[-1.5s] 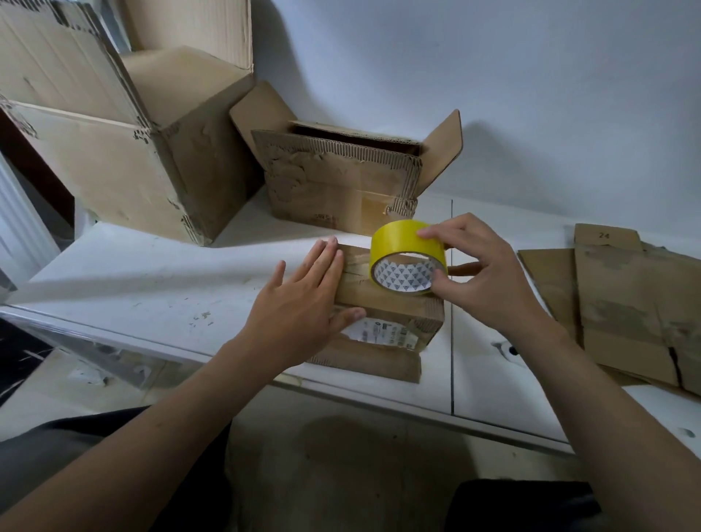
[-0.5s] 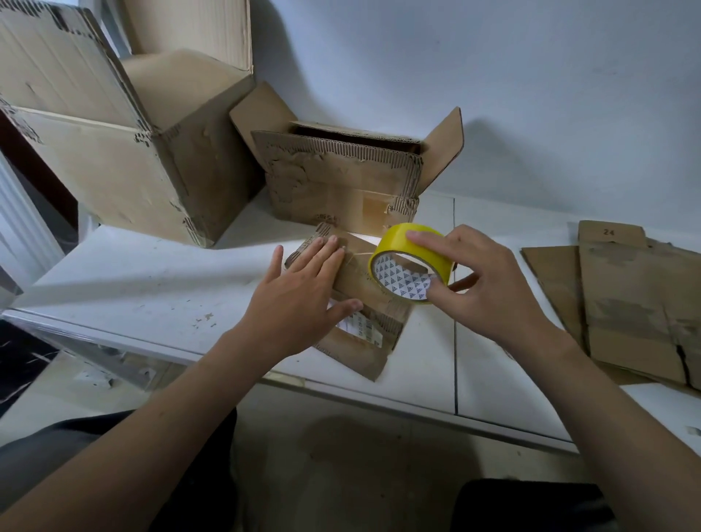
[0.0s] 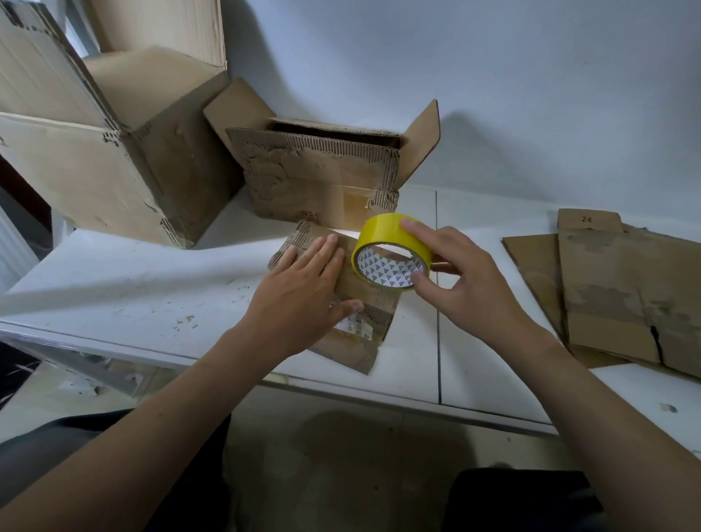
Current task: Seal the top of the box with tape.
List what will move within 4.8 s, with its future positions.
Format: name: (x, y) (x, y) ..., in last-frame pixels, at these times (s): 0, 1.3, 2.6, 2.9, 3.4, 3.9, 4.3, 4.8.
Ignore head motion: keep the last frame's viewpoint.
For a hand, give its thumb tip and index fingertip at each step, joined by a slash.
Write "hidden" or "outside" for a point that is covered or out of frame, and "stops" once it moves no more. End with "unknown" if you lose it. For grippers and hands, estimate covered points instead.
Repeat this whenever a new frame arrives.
small cardboard box: (345, 291) (345, 288) (359, 284) (375, 289) (369, 289) (371, 285) (372, 286) (373, 279)
yellow tape roll: (391, 252) (441, 270) (407, 369) (358, 375) (354, 373) (356, 396) (356, 410) (358, 384)
left hand: (364, 294)/(343, 238) (405, 348)/(377, 250) (365, 333)/(395, 314) (336, 320)/(366, 309) (361, 344)/(338, 334) (363, 351)/(357, 348) (367, 361)/(368, 366) (357, 342)/(362, 342)
right hand: (412, 272)/(404, 217) (460, 280)/(443, 238) (422, 278)/(401, 277) (369, 297)/(352, 274) (350, 319)/(345, 274) (351, 324)/(352, 271) (351, 326)/(350, 271) (353, 321)/(354, 260)

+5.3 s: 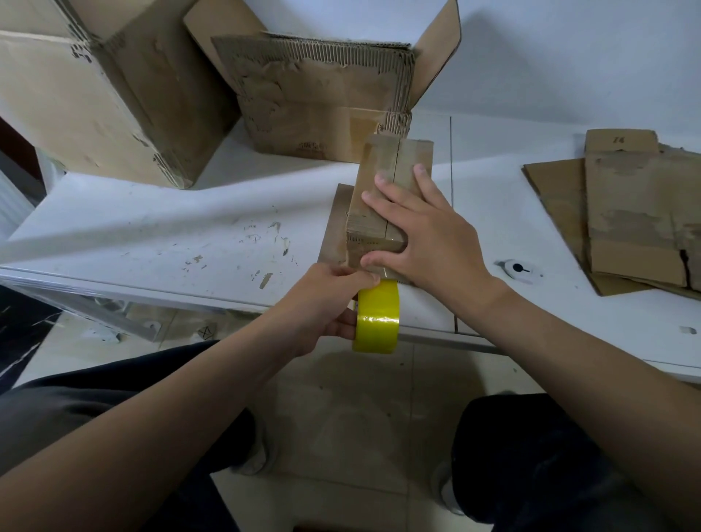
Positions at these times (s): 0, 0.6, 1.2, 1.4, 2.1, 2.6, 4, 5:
small cardboard box: (388, 206) (389, 206) (389, 206) (389, 206) (389, 206) (389, 206) (384, 197) (398, 179)
yellow tape roll: (376, 317) (367, 325) (368, 328) (367, 327) (366, 340) (326, 329) (300, 287) (419, 202)
small white box cutter: (520, 269) (508, 271) (494, 274) (434, 266) (380, 268) (414, 267) hidden hidden
left hand: (379, 273)/(375, 278) (379, 278)/(375, 285) (379, 281)/(372, 285) (382, 278)/(372, 281) (380, 289)/(376, 296) (351, 282)/(351, 290) (306, 213)/(319, 247) (392, 160)/(384, 168)
right hand: (360, 257)/(366, 189) (458, 202)/(456, 175) (484, 283)/(499, 273) (425, 279)/(418, 255) (374, 274)/(367, 265) (405, 276)/(399, 266) (375, 252)/(371, 194) (400, 236)/(400, 166)

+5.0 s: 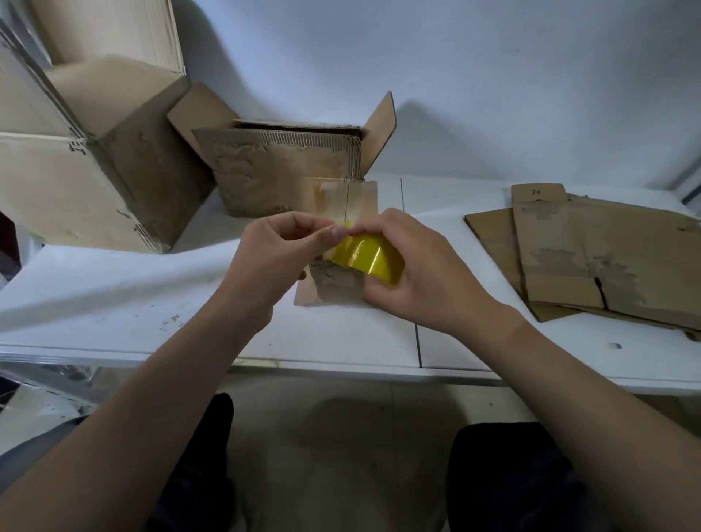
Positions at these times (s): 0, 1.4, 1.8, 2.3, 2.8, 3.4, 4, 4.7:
small cardboard box: (344, 236) (344, 236) (344, 236) (361, 231) (356, 237) (345, 243) stops
yellow tape roll: (367, 256) (429, 256) (424, 262) (410, 258) (387, 274) (376, 288) (389, 277) (385, 275)
left hand: (343, 225)/(338, 230) (265, 245)/(269, 252) (296, 249)/(300, 255) (319, 247)/(325, 250) (289, 250)/(310, 250) (330, 243)/(293, 241) (307, 246)/(307, 261) (315, 276)/(304, 253)
right hand: (355, 284)/(350, 228) (432, 272)/(401, 254) (428, 267)/(399, 256) (412, 272)/(394, 256) (384, 288)/(366, 270) (367, 301)/(356, 275) (364, 296)/(371, 274) (359, 285)/(372, 263)

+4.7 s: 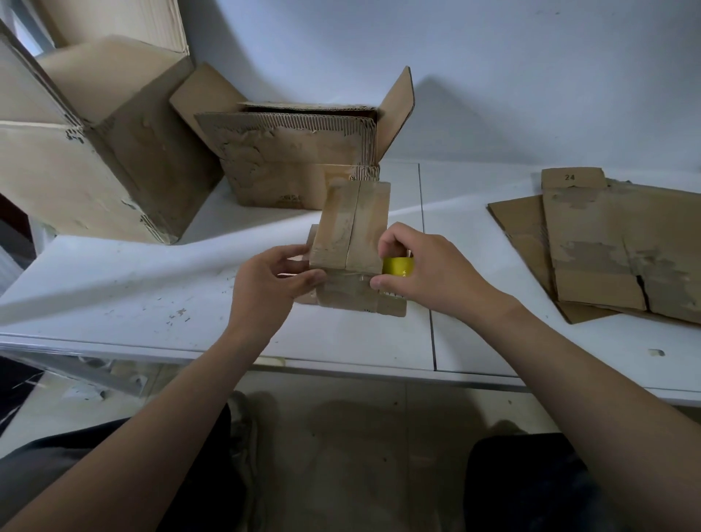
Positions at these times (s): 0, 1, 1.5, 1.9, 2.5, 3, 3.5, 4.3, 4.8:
small cardboard box: (350, 246) (343, 236) (355, 228) (385, 230) (357, 231) (344, 227) (354, 229) stops
yellow tape roll: (399, 272) (377, 283) (373, 302) (357, 313) (346, 261) (345, 265) (334, 267) (330, 283) (327, 294)
small white box cutter: (459, 311) (459, 311) (459, 311) (459, 311) (459, 311) (459, 311) (459, 311) (449, 211) (383, 247)
left hand: (323, 272)/(312, 247) (347, 267)/(298, 220) (353, 268)/(309, 203) (371, 271)/(348, 196) (364, 219)/(329, 182) (355, 248)/(332, 234) (345, 239)/(349, 238) (341, 230)/(347, 236) (344, 233)/(345, 243)
right hand: (370, 283)/(385, 259) (362, 302)/(362, 267) (360, 267)/(365, 236) (362, 272)/(359, 155) (366, 231)/(383, 189) (359, 228)/(385, 203) (386, 224)/(415, 183) (433, 214)/(443, 199) (365, 250)/(377, 246)

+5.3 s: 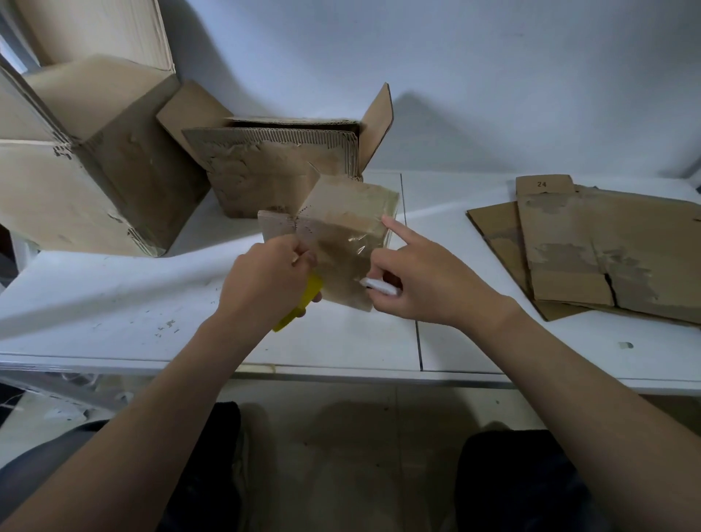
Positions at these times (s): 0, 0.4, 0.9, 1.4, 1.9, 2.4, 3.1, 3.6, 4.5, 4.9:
small cardboard box: (340, 235) (340, 235) (340, 235) (332, 237) (332, 246) (329, 266) (311, 270) (308, 250) stops
yellow tape roll: (298, 302) (306, 318) (305, 316) (294, 313) (298, 298) (254, 252) (240, 263) (255, 252) (343, 307) (388, 269)
small white box cutter: (380, 286) (421, 294) (425, 317) stops
left hand: (314, 248)/(315, 260) (327, 266)/(328, 273) (325, 262)/(324, 267) (310, 262)/(313, 266) (308, 287)/(290, 260) (295, 261)/(246, 218) (287, 275)/(240, 230) (230, 210)/(241, 193) (285, 273)/(288, 265) (262, 249)/(263, 252)
right hand: (373, 281)/(390, 283) (408, 296)/(413, 292) (397, 213)/(392, 186) (336, 246)/(350, 196) (357, 244)/(366, 235) (356, 243)/(354, 220) (317, 272)/(318, 245) (317, 216)/(312, 218) (349, 341)/(323, 294) (393, 292)/(359, 274)

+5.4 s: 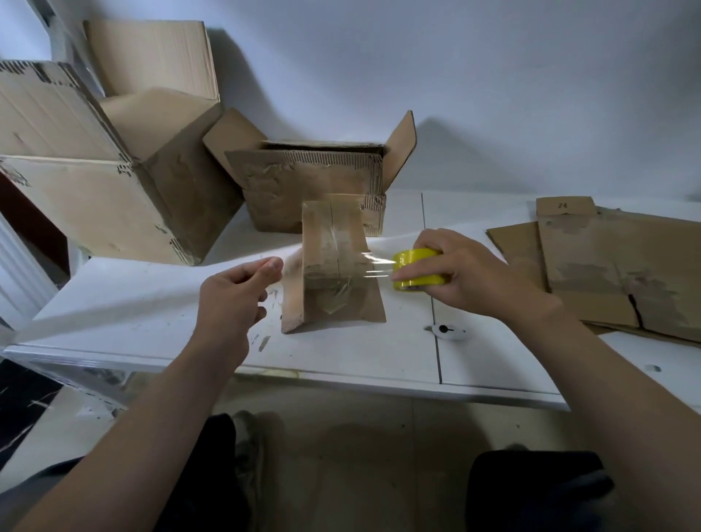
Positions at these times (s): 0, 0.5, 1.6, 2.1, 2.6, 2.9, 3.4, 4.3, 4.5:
small cardboard box: (334, 260) (334, 260) (335, 253) (336, 249) (338, 252) (338, 250) (340, 250) (334, 246) (348, 249)
yellow tape roll: (419, 269) (393, 283) (373, 287) (375, 287) (376, 288) (377, 279) (380, 278) (354, 302) (359, 319)
left hand: (277, 259)/(278, 262) (295, 267)/(300, 266) (312, 245)/(305, 284) (307, 247)/(305, 286) (322, 254)/(307, 278) (340, 276)/(320, 266) (305, 274)/(303, 277) (336, 271)/(301, 242) (349, 280)/(307, 229)
right hand: (412, 289)/(390, 277) (386, 287)/(373, 278) (367, 296)/(358, 285) (343, 252)/(373, 281) (367, 250)/(380, 272) (341, 273)/(376, 262) (353, 280)/(375, 264) (346, 267)/(351, 248) (348, 291)/(343, 205)

